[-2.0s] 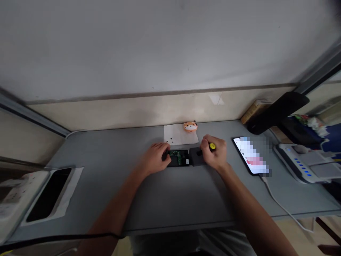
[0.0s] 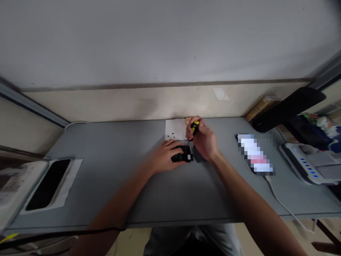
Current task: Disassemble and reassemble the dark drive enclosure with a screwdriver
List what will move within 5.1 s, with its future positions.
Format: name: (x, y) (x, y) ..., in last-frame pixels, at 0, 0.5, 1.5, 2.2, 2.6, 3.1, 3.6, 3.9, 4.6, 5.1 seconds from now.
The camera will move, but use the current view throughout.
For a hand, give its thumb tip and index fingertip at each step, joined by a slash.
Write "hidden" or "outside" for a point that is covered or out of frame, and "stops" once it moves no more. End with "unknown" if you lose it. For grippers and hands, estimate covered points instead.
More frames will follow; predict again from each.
black and yellow screwdriver: (193, 132) (197, 132) (195, 135) (197, 135) (196, 137) (197, 135) (204, 133) (212, 129) (221, 127) (196, 136)
left hand: (185, 161)/(183, 157) (184, 161)/(184, 157) (185, 160)/(184, 156) (184, 161)/(184, 149) (185, 161)/(185, 150) (185, 161)/(185, 150) (181, 151)/(182, 153) (177, 145)/(176, 148) (186, 131)/(184, 134) (171, 144)/(172, 149)
right hand: (200, 116)/(192, 124) (203, 118)/(197, 127) (204, 121)/(197, 130) (204, 123)/(197, 132) (201, 126)/(194, 135) (205, 124)/(197, 133) (219, 115)/(209, 127) (229, 111)/(219, 122) (238, 111)/(226, 119) (202, 128)/(201, 135)

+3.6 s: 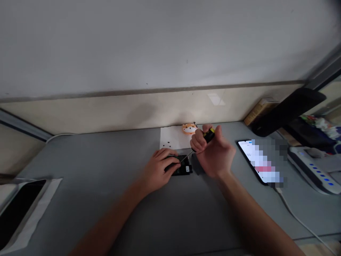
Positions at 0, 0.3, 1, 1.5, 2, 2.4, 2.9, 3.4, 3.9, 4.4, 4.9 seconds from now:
black and yellow screwdriver: (202, 141) (212, 136) (221, 134) (194, 146) (190, 145) stops
left hand: (178, 163)/(180, 164) (173, 156)/(172, 159) (182, 139)/(181, 142) (166, 155)/(168, 160) stops
right hand: (218, 120)/(208, 134) (229, 116)/(219, 128) (239, 115)/(226, 125) (200, 136)/(200, 143) (197, 136)/(197, 143) (197, 136)/(197, 142) (197, 135)/(197, 142) (199, 134)/(199, 142) (197, 136)/(196, 143) stops

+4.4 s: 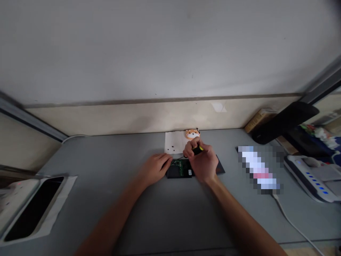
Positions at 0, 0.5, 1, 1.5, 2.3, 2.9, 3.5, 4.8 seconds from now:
black and yellow screwdriver: (192, 152) (193, 152) (191, 153) (192, 153) (190, 153) (181, 147) stops
right hand: (198, 143)/(199, 149) (199, 142)/(199, 150) (198, 143)/(197, 150) (199, 144)/(198, 150) (196, 143)/(196, 150) (182, 130)/(181, 140) (183, 136)/(182, 144) (183, 137)/(182, 145)

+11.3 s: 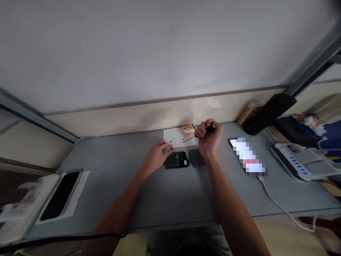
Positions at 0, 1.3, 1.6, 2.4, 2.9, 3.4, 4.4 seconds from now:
black and yellow screwdriver: (205, 132) (226, 135) (204, 147) (199, 148) stops
dark enclosure cover: (200, 157) (200, 157) (202, 156) (193, 153) stops
green circuit board: (179, 159) (182, 174) (184, 175) (184, 175) (183, 175) (188, 174) (187, 173)
left hand: (173, 148)/(173, 150) (188, 184)/(188, 167) (184, 180)/(185, 165) (163, 154)/(166, 154) (173, 168)/(176, 161) (185, 174)/(185, 168) (161, 150)/(163, 150)
right hand: (213, 118)/(210, 127) (226, 122)/(224, 132) (193, 153)/(195, 148) (188, 151)/(190, 148) (187, 151)/(190, 147) (187, 151)/(191, 146) (189, 147)/(190, 146)

